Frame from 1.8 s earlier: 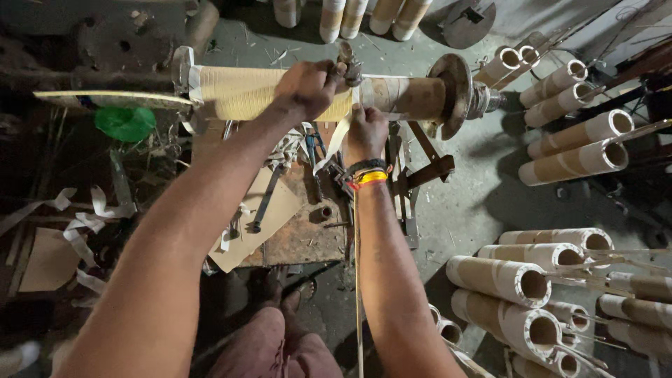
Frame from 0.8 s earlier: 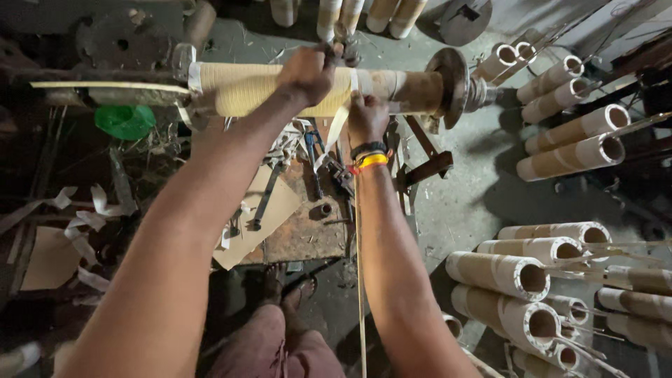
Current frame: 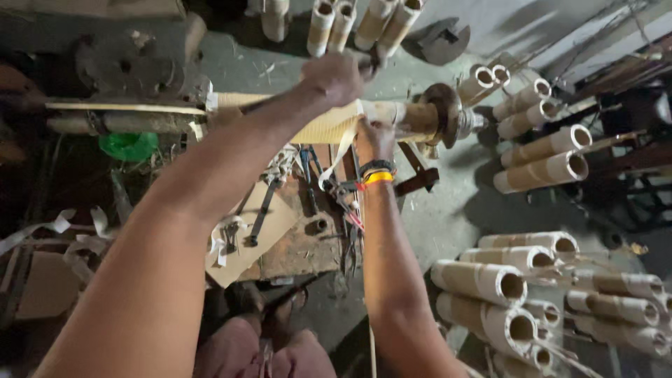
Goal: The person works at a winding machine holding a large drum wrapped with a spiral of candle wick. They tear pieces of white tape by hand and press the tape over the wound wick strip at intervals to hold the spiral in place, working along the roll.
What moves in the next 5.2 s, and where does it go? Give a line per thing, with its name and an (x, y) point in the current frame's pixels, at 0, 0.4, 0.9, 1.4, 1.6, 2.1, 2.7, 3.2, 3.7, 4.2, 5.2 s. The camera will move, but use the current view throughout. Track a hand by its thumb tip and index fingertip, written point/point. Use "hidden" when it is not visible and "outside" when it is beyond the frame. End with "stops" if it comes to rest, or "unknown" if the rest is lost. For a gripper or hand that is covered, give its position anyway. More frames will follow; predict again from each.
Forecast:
hammer: (341, 73) (307, 139) (271, 224) stops
thin tan spacer strip: hidden hidden hidden hidden hidden hidden hidden hidden outside outside (25, 272)
left hand: (359, 87)/(343, 86) (317, 131)/(315, 136) (288, 218)/(276, 210) (334, 159)/(334, 160) (323, 155)/(322, 157) (325, 148)/(326, 156) (323, 153)/(318, 160) (90, 234)/(94, 233) outside outside (161, 256)/(161, 224)
right hand: (360, 113)/(357, 129) (366, 119)/(363, 136) (378, 125)/(369, 135) (363, 130)/(358, 137) (361, 129)/(362, 134) (366, 123)/(366, 128) (378, 111)/(382, 112) (340, 85)/(348, 80) unknown

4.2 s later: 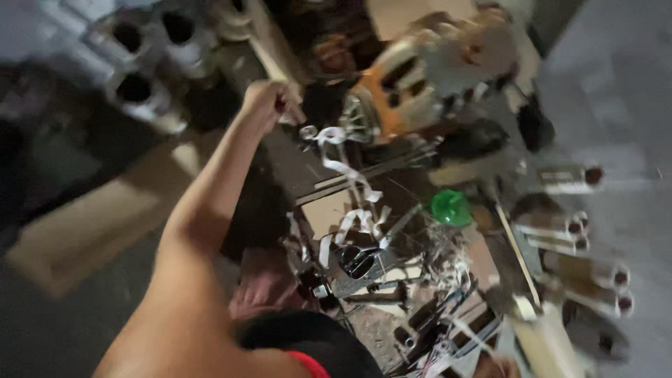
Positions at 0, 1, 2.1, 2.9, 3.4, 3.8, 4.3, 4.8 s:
white tape strip: (470, 334) (470, 334) (485, 348) (458, 339) hidden hidden hidden hidden
thin tan spacer strip: (281, 89) (410, 327) outside (510, 366) outside outside outside outside
left hand: (284, 83)/(284, 86) (431, 374)/(455, 370) outside (504, 367)/(507, 366) (492, 357)/(492, 361) (514, 343)/(512, 349) (565, 373)/(563, 376) outside
right hand: (474, 314)/(489, 306) outside outside (546, 377)/(559, 373) (530, 371)/(549, 369) outside/(563, 377) outside outside

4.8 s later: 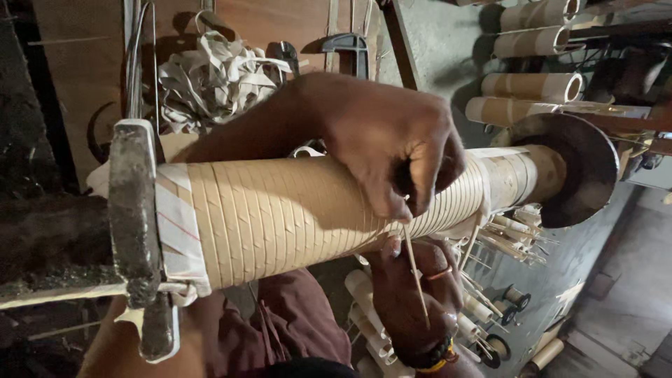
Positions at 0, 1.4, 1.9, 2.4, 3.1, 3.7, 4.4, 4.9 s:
thin tan spacer strip: (415, 268) outside outside outside outside outside outside outside
large black-handled scissors: hidden (16, 292) (122, 300) outside outside outside stops
left hand: (405, 221)/(404, 214) outside outside outside outside outside outside outside
right hand: (380, 245)/(388, 240) outside (173, 349)/(164, 335) outside outside outside outside outside

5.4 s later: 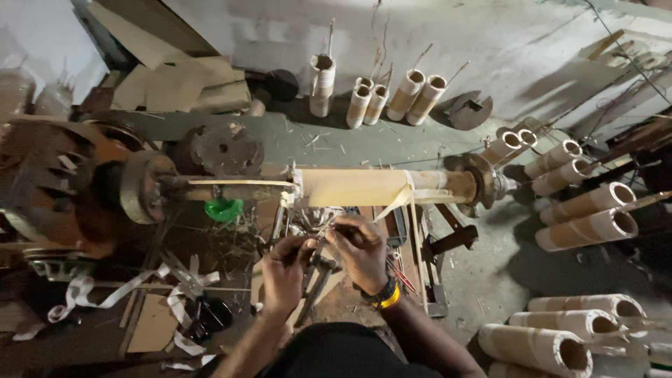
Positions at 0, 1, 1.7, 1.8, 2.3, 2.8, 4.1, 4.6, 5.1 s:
thin tan spacer strip: (320, 239) (376, 235) (395, 230) (397, 232) (491, 191) (421, 187) (422, 199) stops
left hand: (308, 245)/(310, 241) (367, 248)/(374, 238) (389, 239)/(393, 234) (390, 237)/(393, 232) (392, 216)/(369, 207) (389, 211)/(384, 217) (384, 213)/(383, 213) (385, 212)/(378, 220) (386, 210)/(382, 215)
right hand: (331, 236)/(335, 221) (387, 232)/(386, 227) (406, 223)/(410, 209) (402, 224)/(404, 212) (487, 165)/(481, 164) (416, 184)/(421, 182) (419, 201)/(419, 199) stops

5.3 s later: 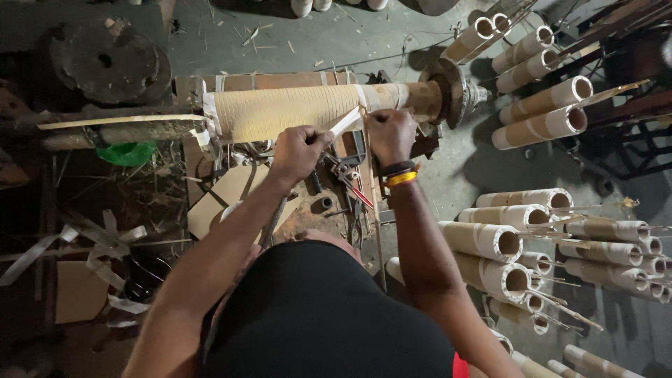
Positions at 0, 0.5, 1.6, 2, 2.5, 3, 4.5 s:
white tape strip: (343, 123) (341, 126) (344, 127) (382, 118) (392, 126) (400, 143) (343, 149)
left hand: (330, 137)/(326, 142) (329, 134)/(323, 146) (337, 137)/(328, 142) (433, 157)/(425, 158) (453, 154)/(449, 153) (458, 164)/(453, 168) (337, 164)/(329, 180)
right hand: (370, 116)/(372, 115) (370, 118)/(365, 115) (367, 128)/(364, 120) (365, 127)/(360, 122) (359, 129)/(360, 123) (361, 123)/(361, 119) (368, 128)/(359, 138)

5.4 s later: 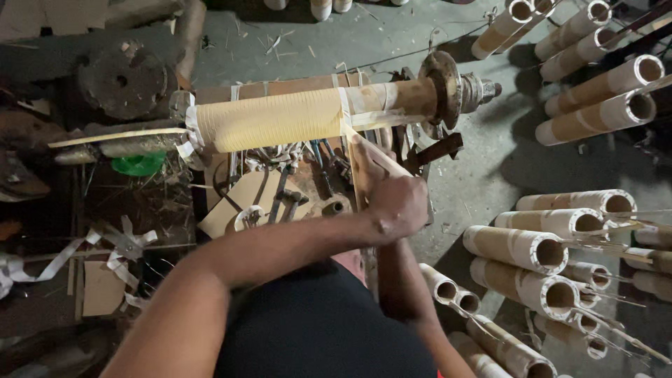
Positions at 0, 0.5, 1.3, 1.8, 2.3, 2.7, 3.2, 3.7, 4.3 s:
white tape strip: (378, 158) (374, 216) (335, 174) (332, 183) (366, 182) (376, 183) (390, 203) (375, 249) (342, 196)
left hand: (418, 201)/(412, 201) (343, 132)/(343, 143) (334, 177)/(331, 183) (323, 212)/(316, 222) (394, 226)/(385, 233) (407, 214)/(392, 218) (344, 153)/(355, 153) (351, 154)/(351, 139) (349, 187)/(345, 195)
right hand: (365, 159)/(364, 153) (358, 146)/(345, 152) (376, 208)/(367, 211) (354, 158)/(352, 155) (355, 167)/(348, 162) (366, 171)/(356, 166) (358, 163)/(354, 160) (360, 170)/(349, 178) (352, 224)/(342, 234)

